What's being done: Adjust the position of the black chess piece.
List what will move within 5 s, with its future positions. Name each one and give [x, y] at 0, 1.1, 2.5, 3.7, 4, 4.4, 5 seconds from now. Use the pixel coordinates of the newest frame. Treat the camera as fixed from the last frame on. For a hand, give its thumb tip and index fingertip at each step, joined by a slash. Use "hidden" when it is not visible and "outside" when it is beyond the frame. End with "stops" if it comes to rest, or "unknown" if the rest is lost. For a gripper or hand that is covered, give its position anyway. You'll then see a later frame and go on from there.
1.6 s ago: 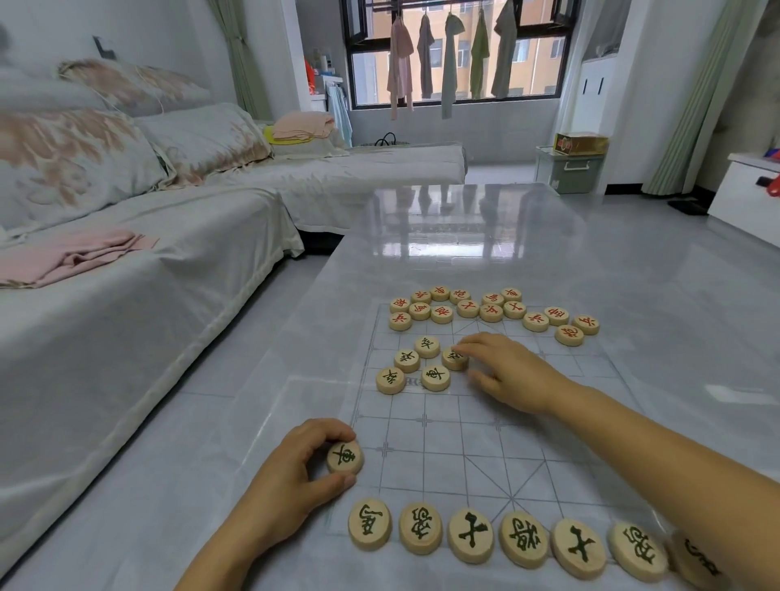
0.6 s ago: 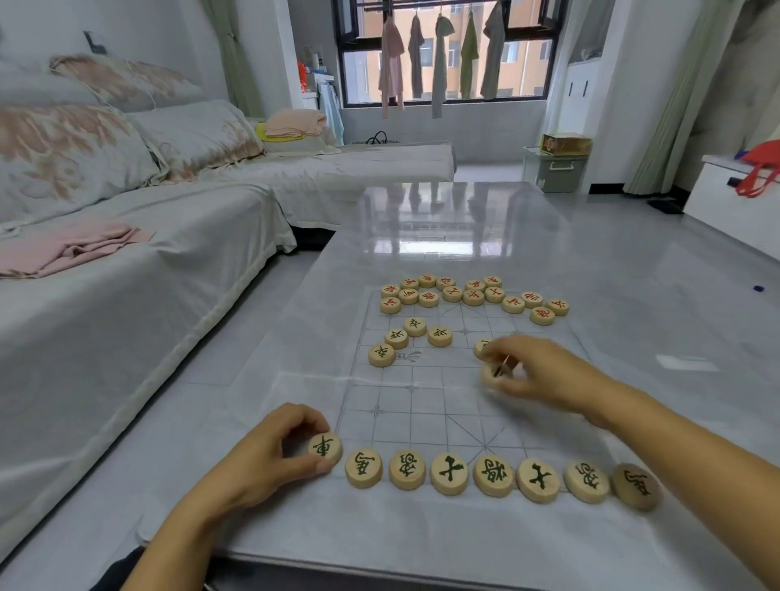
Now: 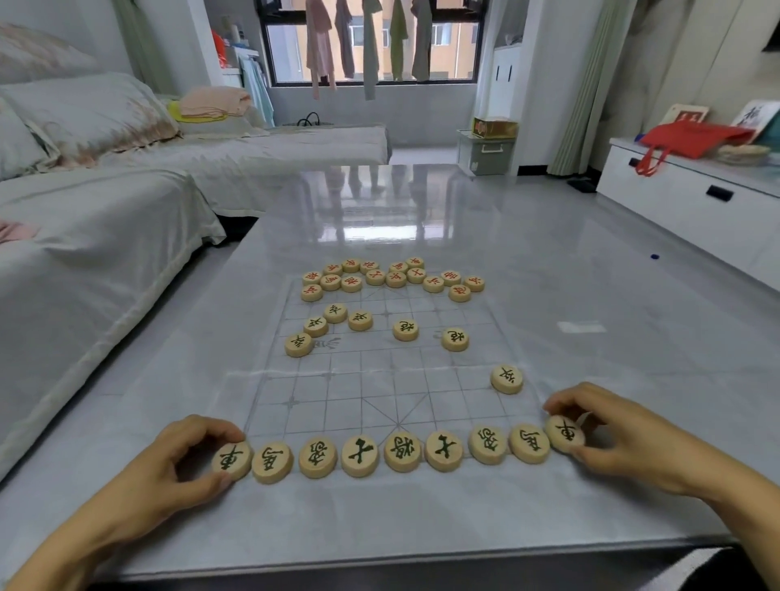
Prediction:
black cannon chess piece: [406, 329] [406, 329] [406, 329] [296, 393] [296, 395] stops
black cannon chess piece: [455, 339] [455, 339] [455, 339] [455, 339] [452, 337] [454, 338] [494, 385]
black soldier chess piece: [507, 378] [507, 378] [496, 346] [479, 320] stops
left hand: [229, 487]/[248, 429] [231, 491]/[235, 439] [226, 432]/[235, 433] [288, 403]/[288, 366] [308, 409]/[304, 374] [294, 410]/[299, 381] [290, 409]/[300, 371]
right hand: [561, 452]/[537, 405] [575, 477]/[542, 412] [485, 346]/[486, 328] [289, 387]/[301, 354] [449, 330]/[450, 314] [440, 341]/[448, 323] [484, 394]/[477, 361]

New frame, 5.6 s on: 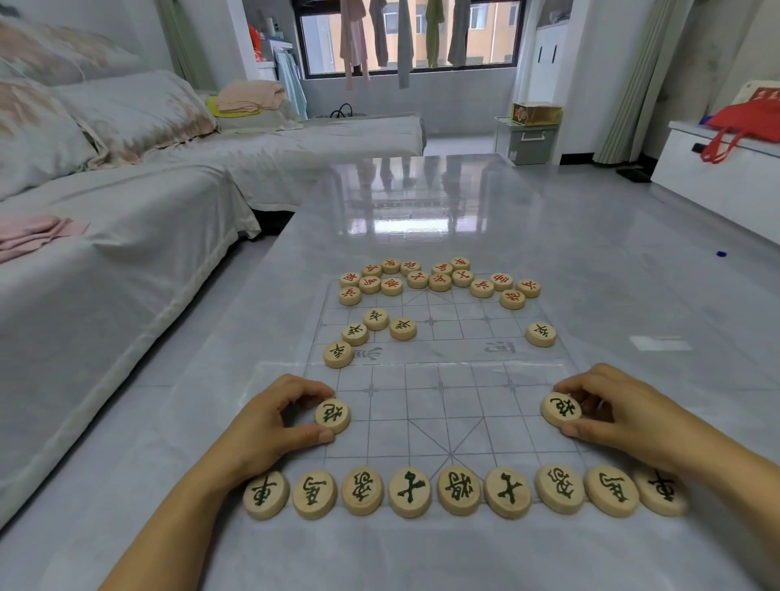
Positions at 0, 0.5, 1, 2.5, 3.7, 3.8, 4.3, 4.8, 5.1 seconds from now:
black soldier chess piece: [540, 334] [540, 334] [540, 334] [592, 376] stops
black soldier chess piece: [403, 328] [403, 328] [403, 328] [486, 372] [513, 383] stops
black soldier chess piece: [375, 318] [375, 318] [375, 318] [375, 318] [375, 318] [375, 318] [378, 318] [435, 367] [440, 372]
left hand: [342, 443]/[339, 386] [337, 442]/[338, 389] [337, 426]/[336, 386] [485, 381]/[479, 352] [518, 395]/[508, 360] [517, 398]/[506, 359] [374, 322]/[376, 307] [424, 364]/[426, 346] [440, 375]/[451, 350]
right hand: [554, 421]/[545, 385] [555, 423]/[546, 391] [559, 341]/[557, 311] [585, 384]/[576, 355] [585, 387]/[577, 361] [584, 388]/[577, 362] [580, 389]/[576, 359] [611, 396]/[582, 359] [586, 400]/[574, 362]

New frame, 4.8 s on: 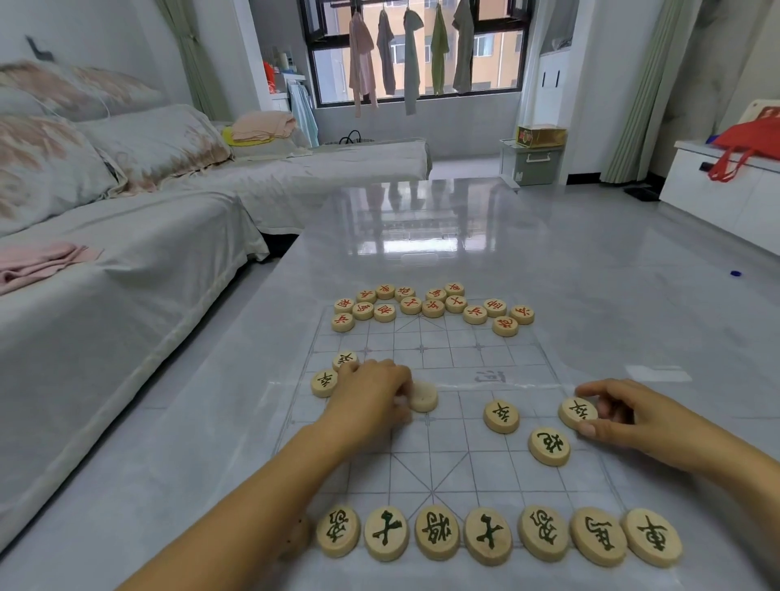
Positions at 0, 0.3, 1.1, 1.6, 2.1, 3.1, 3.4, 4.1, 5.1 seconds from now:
black soldier chess piece: [422, 397] [426, 403] [429, 415] stops
black soldier chess piece: [324, 383] [324, 383] [324, 383] [324, 383] [324, 383] [324, 383] [325, 381] [281, 411] [284, 412]
black soldier chess piece: [345, 361] [345, 361] [345, 361] [345, 361] [345, 361] [345, 361] [345, 361] [346, 361] [355, 411]
left hand: [410, 394]/[414, 375] [426, 407]/[439, 380] [438, 427]/[435, 392] [438, 428]/[435, 392] [437, 426]/[437, 390] [300, 392]/[298, 376] [333, 388]/[327, 358] [286, 424]/[285, 382] [289, 423]/[287, 394]
right hand: [594, 434]/[572, 391] [577, 435]/[565, 393] [573, 435]/[565, 392] [574, 427]/[564, 394] [574, 429]/[568, 400] [483, 413]/[480, 381] [481, 418]/[478, 378] [333, 368]/[347, 346] [346, 421]/[343, 394]

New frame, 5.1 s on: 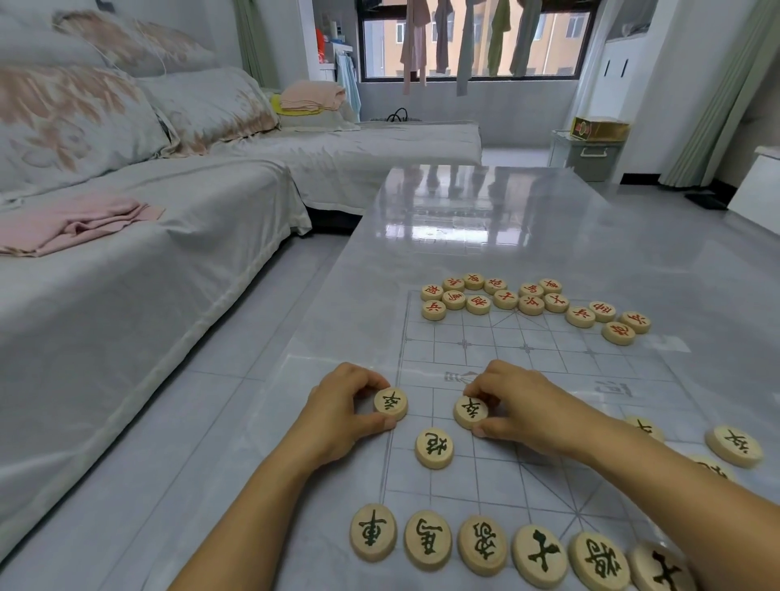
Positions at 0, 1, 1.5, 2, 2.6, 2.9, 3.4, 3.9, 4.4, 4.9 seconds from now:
red soldier chess piece: [433, 310] [433, 310] [433, 310] [433, 310] [433, 310] [433, 310] [438, 304] [445, 304] [452, 291] [464, 288]
red advisor chess piece: [505, 299] [505, 299] [505, 299] [505, 299] [505, 299] [505, 299] [505, 299] [505, 299] [502, 301] [509, 317]
red soldier chess piece: [453, 284] [453, 284] [453, 284] [453, 284] [453, 284] [453, 284] [453, 284] [453, 284] [453, 284] [466, 268]
left hand: [396, 415]/[391, 384] [397, 407]/[388, 377] [373, 361]/[385, 378] [366, 367]/[383, 378] [377, 375]/[388, 373] [398, 339]/[400, 337] [439, 316]/[433, 296] [439, 319]/[431, 303] [445, 310]/[425, 286] [457, 318]/[419, 273]
right hand: [462, 421]/[453, 390] [628, 374]/[612, 343] outside outside outside/[775, 405] [701, 354]/[688, 347] [621, 342]/[613, 319] [607, 327]/[608, 317] [499, 312]/[498, 282] [461, 306]/[457, 275]

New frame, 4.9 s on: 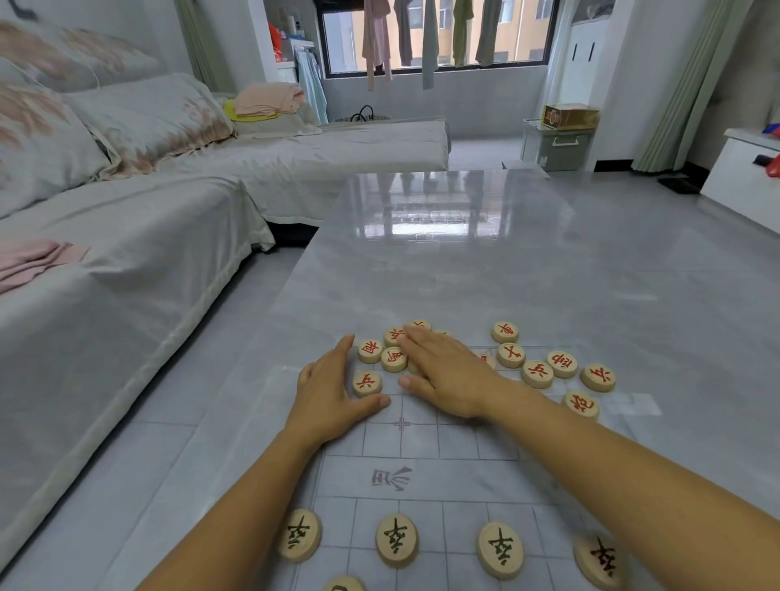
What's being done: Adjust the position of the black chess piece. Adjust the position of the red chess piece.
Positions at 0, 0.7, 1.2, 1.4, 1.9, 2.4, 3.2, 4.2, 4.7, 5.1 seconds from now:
red general chess piece: [561, 363] [561, 363] [561, 363] [561, 363] [561, 363] [561, 363] [542, 345] [462, 347] stops
red advisor chess piece: [451, 396] [452, 464] stops
red horse chess piece: [484, 359] [484, 359] [484, 359] [480, 375] [469, 415] stops
red cannon chess piece: [444, 337] [444, 337] [444, 337] [440, 340] [430, 396] stops
red soldier chess piece: [396, 336] [407, 373] stops
red elephant chess piece: [369, 350] [363, 369] [362, 374] [363, 376] stops
left hand: [390, 395]/[353, 331] [386, 392]/[368, 348] [369, 370]/[371, 353] [368, 367]/[364, 341] [367, 361]/[380, 362] [361, 366]/[369, 357] [369, 371]/[376, 361] stops
right hand: [398, 374]/[396, 331] [532, 318]/[515, 305] [523, 337]/[525, 309] [442, 333]/[443, 307] [451, 366]/[437, 343] [614, 387]/[607, 352] [525, 350]/[539, 341] [453, 352]/[458, 331] [566, 349]/[556, 341] [531, 380]/[525, 351]

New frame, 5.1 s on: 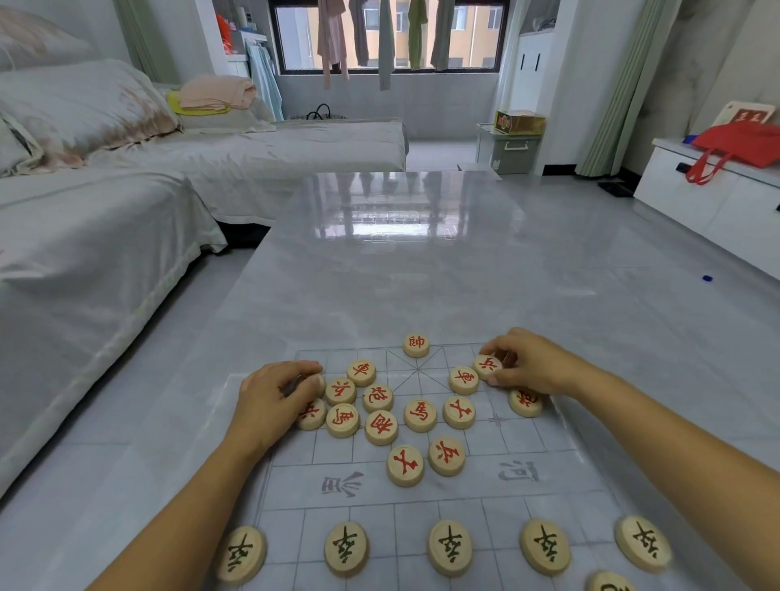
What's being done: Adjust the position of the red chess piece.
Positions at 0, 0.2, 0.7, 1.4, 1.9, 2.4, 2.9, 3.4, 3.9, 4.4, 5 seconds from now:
red advisor chess piece: [405, 464] [405, 464] [405, 464] [371, 338] [382, 345] stops
red advisor chess piece: [458, 412] [458, 412] [460, 412] [444, 344] stops
red chariot chess piece: [361, 372] [361, 372] [361, 372] [361, 372] [361, 372] [361, 372] [361, 372] [394, 382] [405, 386] [406, 386] [349, 376]
red horse chess piece: [342, 419] [342, 419] [342, 419] [342, 419] [342, 419] [342, 419] [342, 419] [368, 435] [382, 439] stops
red soldier chess piece: [487, 367] [488, 364] [488, 364] hidden hidden hidden hidden [484, 373] [466, 386] stops
red soldier chess piece: [542, 379] [542, 379] [542, 379] [542, 379] [542, 379] [542, 379] [542, 379] [542, 379] [542, 379] [542, 379] [547, 419]
left hand: [318, 375]/[324, 363] [317, 376]/[325, 365] [365, 415]/[363, 373] [379, 340]/[373, 304] [396, 351]/[375, 331] [392, 352]/[385, 330] [387, 348]/[375, 324] [381, 393]/[390, 364] [314, 395]/[329, 387] [407, 387]/[405, 362] [358, 372]/[352, 354]
right hand: [482, 376]/[476, 347] [471, 379]/[459, 345] [456, 416]/[431, 388] [436, 351]/[444, 333] [436, 352]/[443, 330] [435, 348]/[441, 330] [434, 350]/[440, 323] [495, 369]/[486, 354] [535, 388]/[525, 385] [536, 397]/[521, 389] [510, 407]/[499, 382]

